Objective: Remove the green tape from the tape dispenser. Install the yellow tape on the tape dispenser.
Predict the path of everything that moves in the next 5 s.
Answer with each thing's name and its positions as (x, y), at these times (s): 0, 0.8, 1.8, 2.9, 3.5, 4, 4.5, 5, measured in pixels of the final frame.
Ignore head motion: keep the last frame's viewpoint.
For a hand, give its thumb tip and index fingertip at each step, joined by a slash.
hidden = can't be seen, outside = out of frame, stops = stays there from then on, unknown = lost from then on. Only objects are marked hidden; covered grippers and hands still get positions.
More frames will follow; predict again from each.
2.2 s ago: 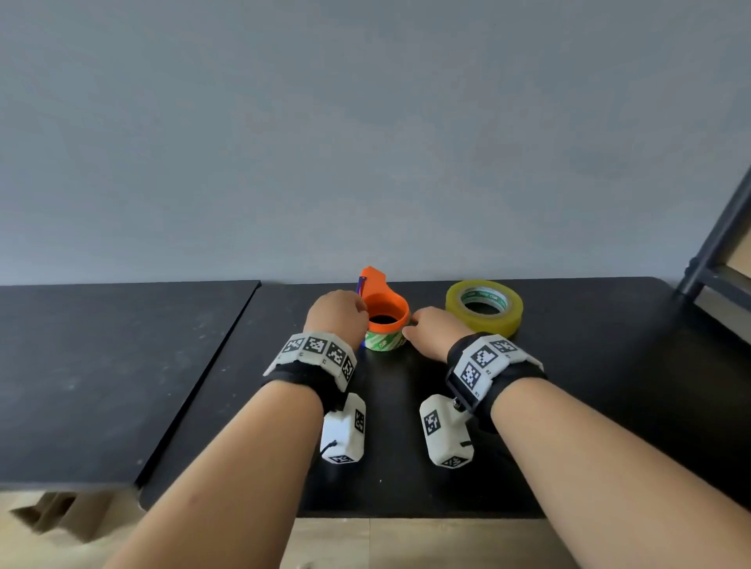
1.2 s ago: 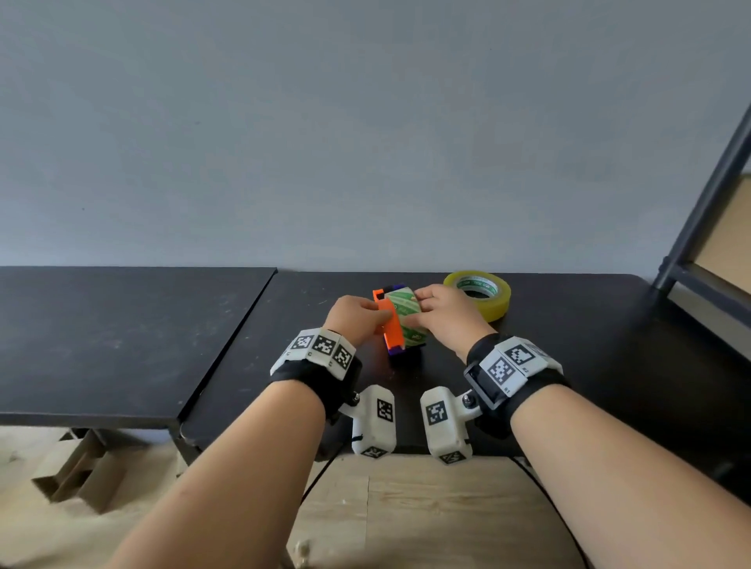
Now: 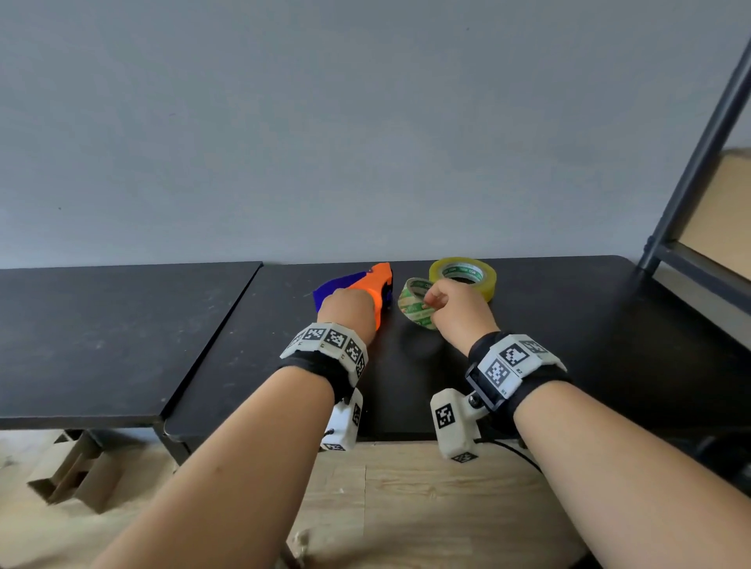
orange and blue tape dispenser: (370, 286) (361, 297) (343, 289) (374, 292) (388, 293) (361, 333) stops
green printed tape roll: (419, 303) (522, 319) (536, 316) stops
yellow tape roll: (464, 277) (464, 277) (458, 283) (428, 293) (427, 276) (402, 263) (361, 293) (371, 294)
left hand: (371, 309)/(379, 296) (454, 311)/(458, 297) (385, 289)/(394, 273) (363, 288)/(376, 286) (357, 287)/(363, 298) (335, 298)/(337, 299) (332, 290)/(326, 309) (346, 290)/(340, 315)
right hand: (444, 314)/(424, 303) (542, 321)/(520, 316) (454, 293)/(449, 286) (433, 306)/(432, 316) (432, 290)/(428, 284) (411, 282)/(400, 264) (377, 314)/(359, 305) (397, 306)/(371, 295)

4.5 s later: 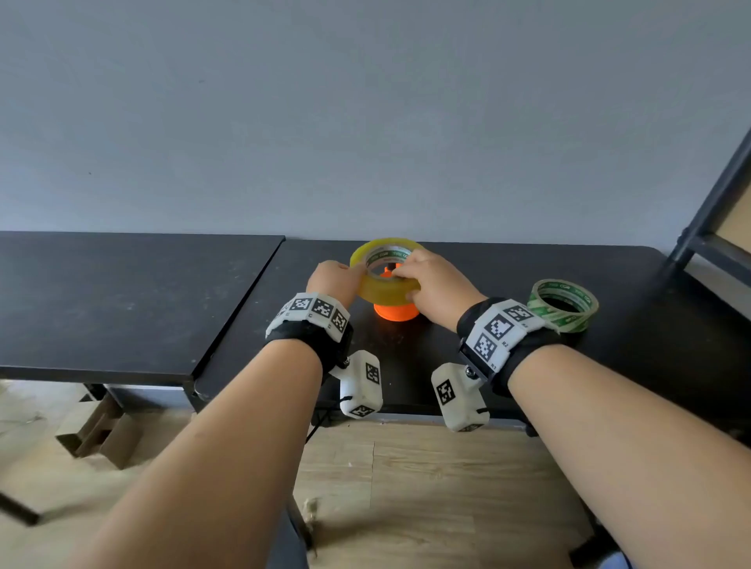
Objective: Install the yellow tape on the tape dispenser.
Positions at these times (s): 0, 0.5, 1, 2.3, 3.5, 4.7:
orange and blue tape dispenser: (395, 309) (395, 309) (412, 279) (417, 276) (414, 277) (422, 300)
yellow tape roll: (388, 270) (398, 271) (406, 277) (409, 299) (416, 274) (422, 279)
left hand: (359, 265)/(353, 283) (374, 266)/(367, 290) (385, 271)/(373, 287) (363, 288)/(372, 298) (411, 249)/(405, 250) (418, 252)/(406, 250)
right hand: (406, 290)/(387, 281) (426, 284)/(400, 271) (442, 294)/(449, 251) (424, 278)/(416, 259) (416, 290)/(414, 274) (436, 285)/(426, 286)

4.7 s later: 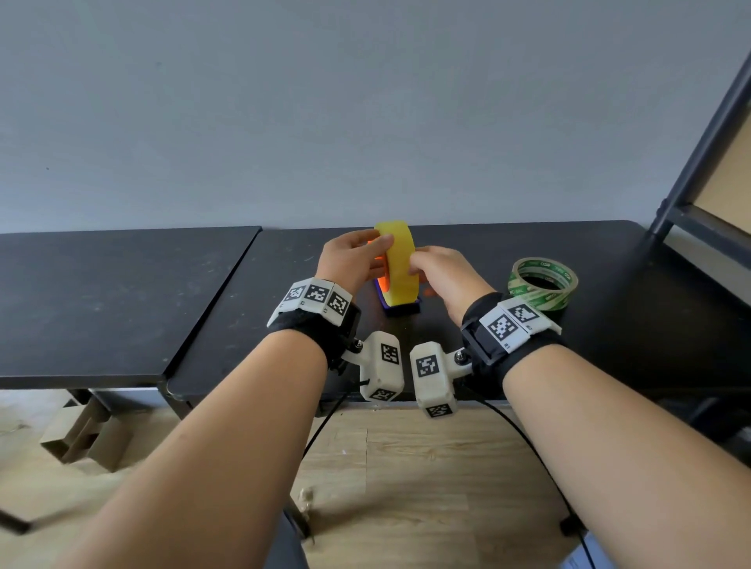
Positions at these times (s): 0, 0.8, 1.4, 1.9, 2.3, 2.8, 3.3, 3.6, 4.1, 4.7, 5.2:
right hand: (412, 269)/(403, 270) (408, 252)/(399, 260) (415, 258)/(407, 266) (417, 270)/(400, 268) (406, 259)/(398, 264) (415, 280)/(395, 267) (404, 260)/(397, 265) (405, 271)/(388, 263) (405, 264)/(389, 259) (413, 286)/(393, 258) (411, 277)/(393, 261)

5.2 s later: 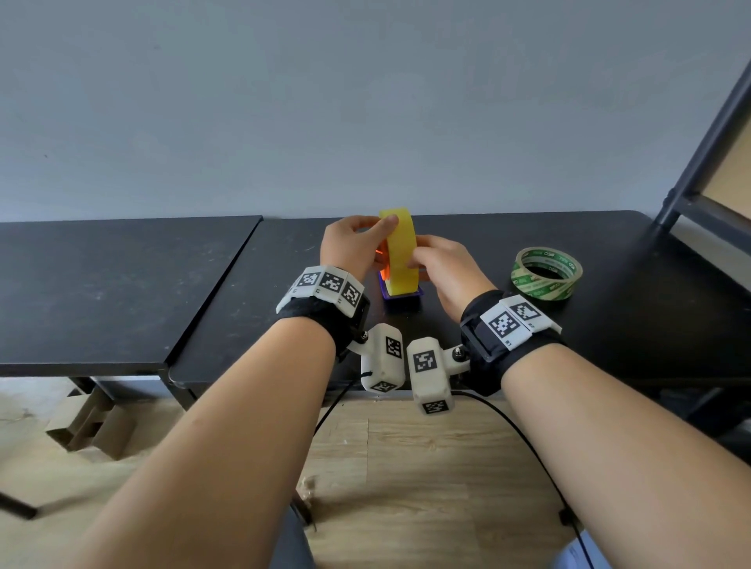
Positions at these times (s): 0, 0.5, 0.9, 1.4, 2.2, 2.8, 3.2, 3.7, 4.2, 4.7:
left hand: (395, 215)/(386, 223) (392, 210)/(382, 222) (392, 210)/(380, 222) (392, 211)/(373, 219) (405, 215)/(385, 219) (397, 213)/(376, 217) (400, 210)/(379, 222) (406, 215)/(382, 221) (382, 209)/(382, 228) (373, 218)/(392, 246)
right hand: (413, 265)/(396, 249) (411, 254)/(403, 239) (410, 251)/(407, 238) (412, 244)/(417, 261) (431, 263)/(441, 267) (428, 273)/(429, 272) (429, 267)/(425, 270) (428, 264)/(426, 269) (425, 255)/(425, 265) (402, 222)/(415, 237)

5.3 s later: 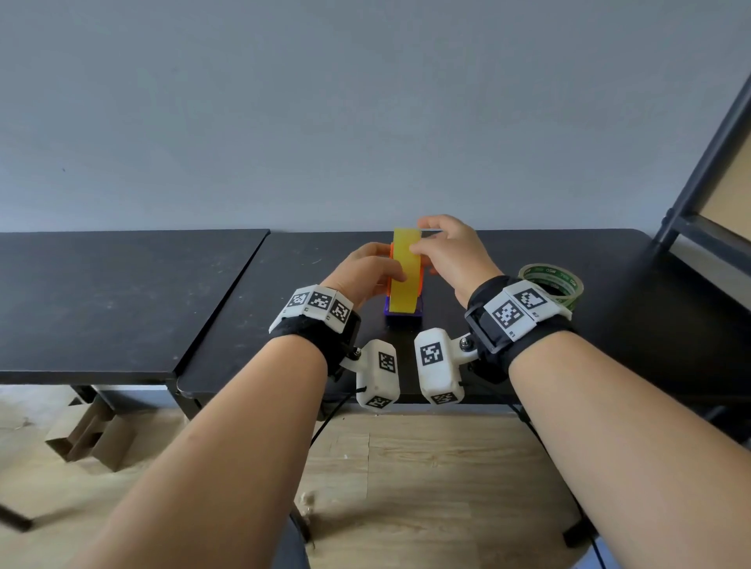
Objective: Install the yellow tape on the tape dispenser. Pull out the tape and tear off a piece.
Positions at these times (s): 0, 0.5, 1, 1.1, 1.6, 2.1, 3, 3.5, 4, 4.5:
orange and blue tape dispenser: (402, 293) (414, 280) (411, 294) (410, 295) (401, 240) (422, 293) (428, 247) (425, 248) (428, 249) (430, 270)
yellow tape roll: (406, 271) (403, 272) (400, 290) (400, 291) (402, 275) (411, 287) (423, 281) (426, 285) (424, 289) (418, 293)
left hand: (400, 282)/(404, 258) (412, 262)/(413, 257) (420, 229)/(405, 254) (420, 235)/(408, 256) (412, 264)/(409, 265) (396, 245)/(410, 270) (408, 287)/(422, 277) (433, 293)/(433, 278) (434, 259)/(431, 275) (444, 261)/(430, 272)
right hand: (416, 245)/(415, 222) (429, 231)/(425, 231) (432, 247)/(428, 249) (428, 246)/(424, 248) (422, 238)/(417, 236) (432, 234)/(427, 233) (436, 227)/(426, 228) (437, 231)/(431, 237) (453, 228)/(445, 231) (450, 225)/(443, 229)

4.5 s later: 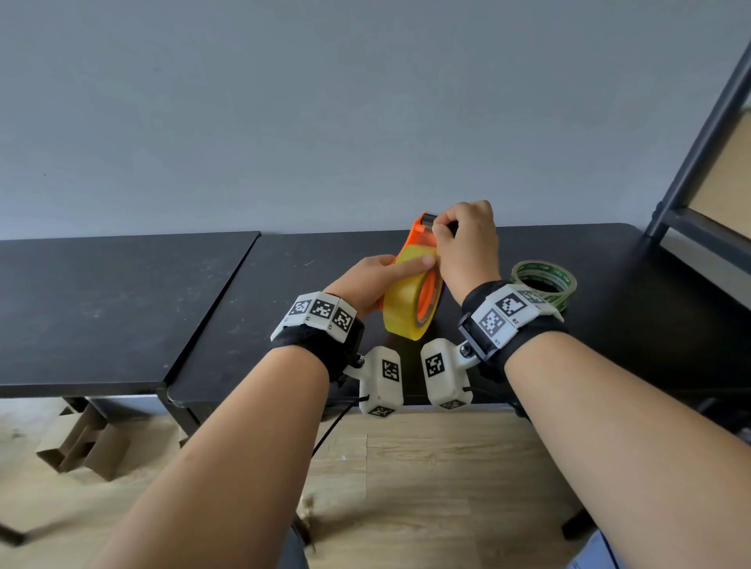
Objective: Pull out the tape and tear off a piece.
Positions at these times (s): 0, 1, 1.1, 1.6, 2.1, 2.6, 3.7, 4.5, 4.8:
yellow tape roll: (412, 293) (407, 287) (409, 287) (405, 279) (401, 279) (404, 284) (401, 285) stops
left hand: (438, 261)/(423, 272) (427, 240)/(410, 263) (438, 256)/(412, 263) (434, 260)/(405, 272) (421, 245)/(398, 271) (427, 250)/(402, 274) (440, 262)/(408, 234) (412, 281)/(407, 248) (411, 280)/(408, 249)
right hand: (443, 224)/(435, 228) (456, 217)/(453, 220) (458, 218)/(455, 221) (460, 223)/(452, 227) (441, 229)/(440, 231) (459, 235)/(463, 246) (484, 201)/(484, 207) (459, 224)/(470, 222) (466, 235)/(460, 234)

